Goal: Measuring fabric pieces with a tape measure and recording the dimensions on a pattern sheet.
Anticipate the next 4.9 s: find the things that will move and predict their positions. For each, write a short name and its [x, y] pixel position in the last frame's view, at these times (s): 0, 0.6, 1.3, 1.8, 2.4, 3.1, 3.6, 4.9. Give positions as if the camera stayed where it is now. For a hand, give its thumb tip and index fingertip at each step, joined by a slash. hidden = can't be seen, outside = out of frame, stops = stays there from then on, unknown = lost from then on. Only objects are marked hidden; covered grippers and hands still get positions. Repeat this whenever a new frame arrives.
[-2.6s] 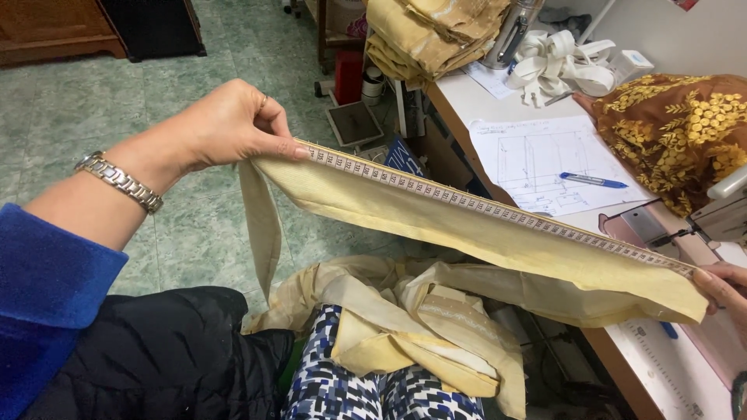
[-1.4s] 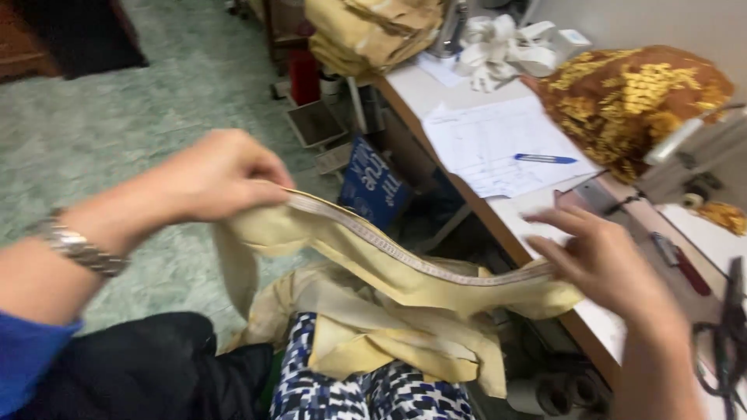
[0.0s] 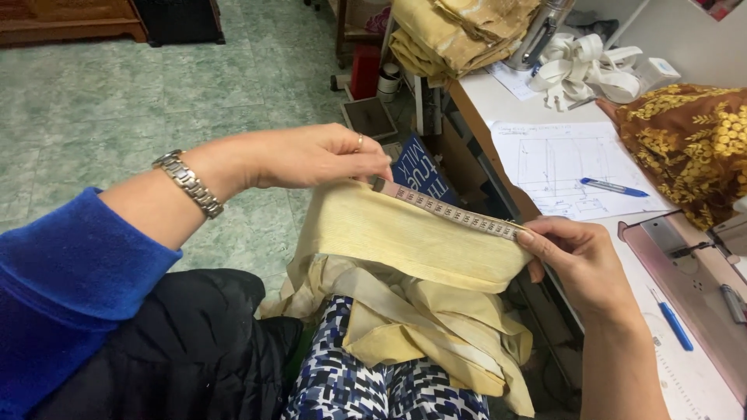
pink and yellow tape measure: [449, 212] [451, 215] [448, 217] [440, 215] [432, 203] [429, 257] [421, 201] [452, 225]
long pale yellow fabric strip: [414, 239] [411, 238] [407, 240] [403, 240] [402, 223] [394, 286] [340, 253] [350, 247]
left hand: [389, 163]/[378, 195] [393, 194]/[371, 193] [390, 198]/[385, 198] [379, 193]/[377, 197] [352, 153]/[355, 171] [412, 250]/[405, 252] [293, 159]/[283, 151] [253, 143]/[246, 136]
right hand: [520, 237]/[514, 244] [515, 237]/[510, 249] [510, 242]/[504, 247] [505, 243]/[499, 247] [488, 252]/[490, 246] [459, 236]/[449, 237] [528, 267]/[525, 277] [654, 312]/[650, 320]

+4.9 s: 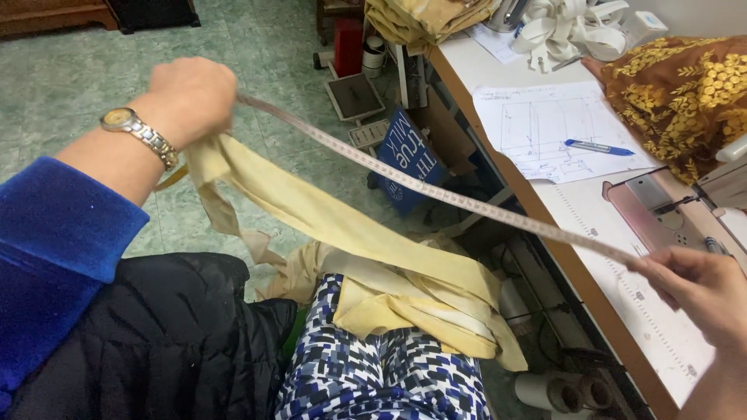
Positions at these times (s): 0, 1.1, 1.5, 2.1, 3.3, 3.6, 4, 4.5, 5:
pink and yellow tape measure: [432, 191] [349, 225] [414, 165] [391, 230] [410, 232] [379, 155] [399, 195] [407, 237] [410, 210]
long pale yellow fabric strip: [333, 222] [338, 214] [365, 248] [367, 234] [361, 253] [331, 231] [363, 252] stops
left hand: [222, 119]/[216, 113] [376, 156]/[375, 160] [418, 164]/[405, 169] [399, 168]/[402, 167] [395, 234]/[392, 233] [241, 139]/[231, 144] [364, 207]/[350, 203] [393, 232]/[380, 227] [398, 229]/[387, 224]
right hand: [634, 265]/[631, 273] [353, 220]/[348, 199] [389, 201]/[391, 192] [387, 286]/[381, 282] [399, 198]/[393, 208] [497, 198]/[496, 212] [411, 196]/[408, 205] [401, 195]/[397, 202] [409, 208]/[406, 215]

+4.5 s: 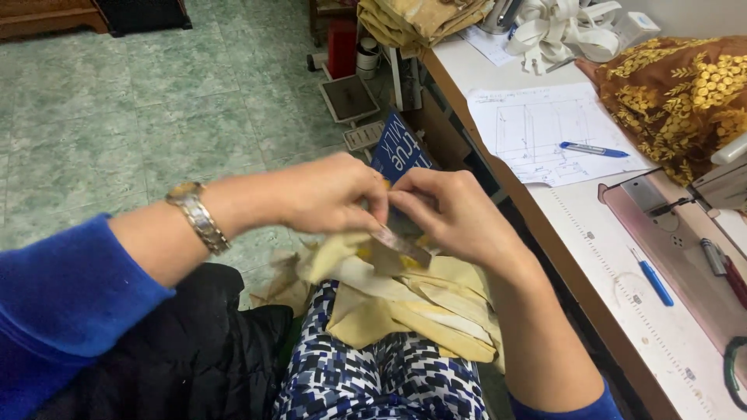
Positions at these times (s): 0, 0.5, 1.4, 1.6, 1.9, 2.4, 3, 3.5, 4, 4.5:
pink and yellow tape measure: [397, 243] [399, 215] [450, 146] [464, 218] [369, 297] [392, 196] [400, 191] [403, 190] [422, 176] [426, 172]
long pale yellow fabric strip: [344, 259] [350, 258] [335, 228] [319, 223] [352, 204] [368, 245] [370, 247] [370, 245] [369, 248] [377, 238]
left hand: [382, 237]/[369, 232] [387, 234]/[376, 229] [297, 169]/[298, 181] [235, 122]/[251, 124] [382, 138]/[369, 150] [414, 173]/[412, 171] [412, 171]/[420, 171] [414, 169]/[426, 171] [416, 169]/[424, 172] [413, 166]/[420, 173]
right hand: [389, 200]/[385, 207] [398, 213]/[395, 220] [617, 135]/[613, 140] [677, 136]/[644, 137] [384, 251]/[367, 253] [414, 190]/[406, 189] [415, 185]/[416, 193] [418, 182]/[417, 191] [416, 185]/[416, 193] [434, 173]/[433, 188]

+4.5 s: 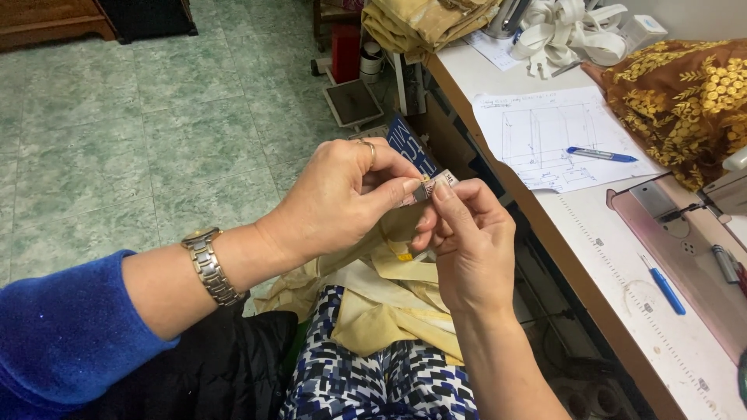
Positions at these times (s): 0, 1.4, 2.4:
left hand: [416, 181]/[423, 188] [414, 184]/[420, 192] [401, 184]/[402, 194]
right hand: [438, 188]/[437, 203] [421, 200]/[430, 212] [416, 205]/[431, 225]

